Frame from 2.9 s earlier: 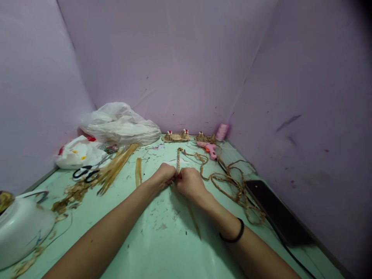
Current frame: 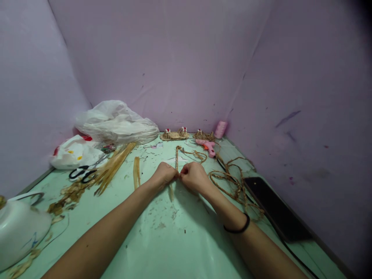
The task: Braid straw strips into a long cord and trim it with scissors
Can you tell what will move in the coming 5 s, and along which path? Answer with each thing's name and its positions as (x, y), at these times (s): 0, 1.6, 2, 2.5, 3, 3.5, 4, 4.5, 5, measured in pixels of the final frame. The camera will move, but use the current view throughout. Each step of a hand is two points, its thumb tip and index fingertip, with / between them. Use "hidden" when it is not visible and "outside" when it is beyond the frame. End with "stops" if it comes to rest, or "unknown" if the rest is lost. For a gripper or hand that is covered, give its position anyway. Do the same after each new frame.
thin straw strip: hidden hidden (121, 180) (164, 184) (167, 183) (174, 202) (167, 200) hidden hidden
left hand: (177, 177)/(173, 175) (137, 160)/(132, 161) (139, 153)/(136, 154) (174, 176)/(172, 176) (174, 175)/(174, 178) (177, 176)/(177, 178) (183, 173)/(176, 176) (179, 174)/(173, 176) (178, 175)/(173, 176)

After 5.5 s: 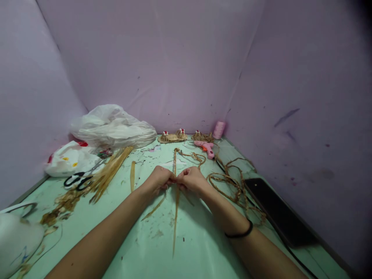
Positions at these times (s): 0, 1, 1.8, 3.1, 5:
right hand: (177, 181)/(177, 184) (178, 191)/(179, 187) (181, 200)/(183, 191) (176, 180)/(175, 179) (179, 176)/(177, 177)

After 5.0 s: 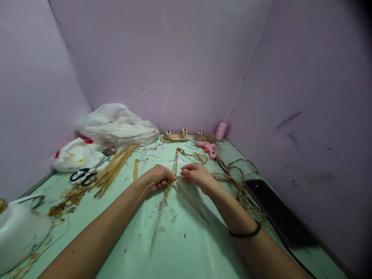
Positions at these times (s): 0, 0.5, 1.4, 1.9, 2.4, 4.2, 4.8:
wide flat straw strip: (135, 171) (135, 171) (135, 171) (135, 171) (135, 171) (157, 161) (191, 188)
left hand: (175, 179)/(172, 180) (172, 181)/(170, 183) (176, 181)/(175, 184) (177, 181)/(175, 184) (174, 184)/(172, 186) (175, 186)/(174, 186) (176, 182)/(173, 184)
right hand: (181, 174)/(178, 176) (177, 181)/(178, 183) (175, 181)/(176, 181) (176, 183)/(176, 181) (178, 187)/(177, 191) (162, 154)/(168, 155) (183, 182)/(181, 178)

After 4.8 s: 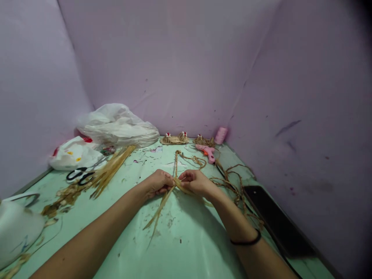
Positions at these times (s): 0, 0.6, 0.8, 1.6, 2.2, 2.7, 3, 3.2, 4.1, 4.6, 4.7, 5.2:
wide flat straw strip: (189, 191) (186, 182) (184, 185) hidden hidden (200, 228) (201, 227) (200, 227) hidden hidden hidden hidden
left hand: (174, 185)/(171, 187) (175, 185)/(172, 186) (176, 185)/(173, 186) (177, 184)/(174, 186) (177, 184)/(175, 187) (176, 185)/(176, 187) (176, 187)/(175, 189) (176, 188)/(174, 192) (181, 190)/(179, 192) (175, 192)/(176, 192) (175, 190)/(175, 191) (175, 189)/(173, 189)
right hand: (181, 186)/(179, 182) (187, 181)/(185, 182) (184, 183)/(185, 183) (178, 185)/(178, 193) (177, 186)/(177, 188) (179, 187)/(180, 187) (178, 186)/(180, 187) (179, 186)/(180, 187) (180, 189)/(181, 188) (179, 188)/(180, 190) stops

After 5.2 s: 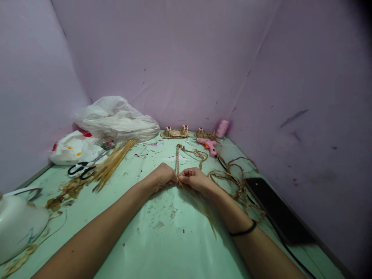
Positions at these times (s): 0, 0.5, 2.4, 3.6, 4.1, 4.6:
left hand: (177, 182)/(176, 181) (177, 181)/(176, 182) (191, 193)/(190, 193) (179, 190)/(177, 196) (178, 196)/(174, 200) (177, 200)/(176, 202)

